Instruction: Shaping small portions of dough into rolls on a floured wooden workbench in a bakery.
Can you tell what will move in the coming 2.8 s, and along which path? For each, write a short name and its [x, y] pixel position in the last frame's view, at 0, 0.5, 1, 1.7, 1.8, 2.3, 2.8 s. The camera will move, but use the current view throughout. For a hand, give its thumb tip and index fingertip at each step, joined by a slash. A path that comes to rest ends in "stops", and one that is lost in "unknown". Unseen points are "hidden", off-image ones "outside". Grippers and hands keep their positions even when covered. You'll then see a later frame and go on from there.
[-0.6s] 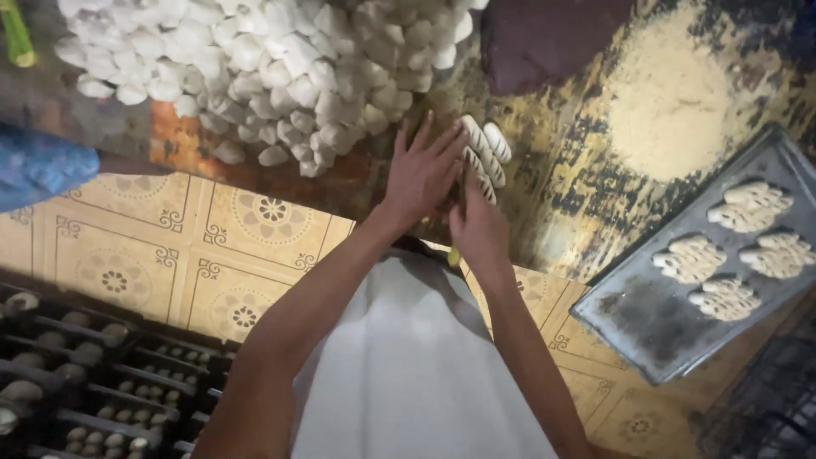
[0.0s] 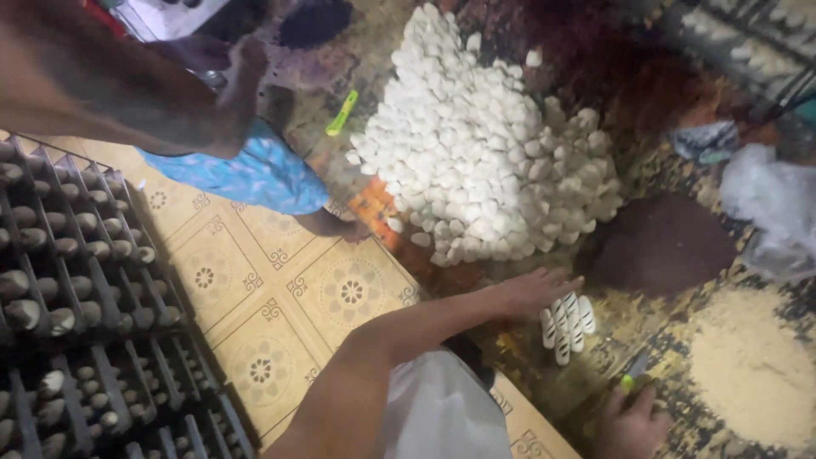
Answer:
scored cluster of dough rolls: [567, 325] [565, 324] [616, 372] [719, 339] [714, 339] [713, 378] outside
small knife with yellow-green handle: [627, 381] [613, 397] stops
left hand: [537, 312]/[581, 280] [562, 305]/[583, 299] [608, 347]/[634, 319] [744, 372]/[778, 363] [734, 360]/[776, 360] [798, 396]/[796, 392] outside
right hand: [616, 388]/[643, 379] [536, 334]/[592, 318] [596, 360]/[640, 363] [596, 436]/[621, 443] [590, 430]/[616, 435] outside outside

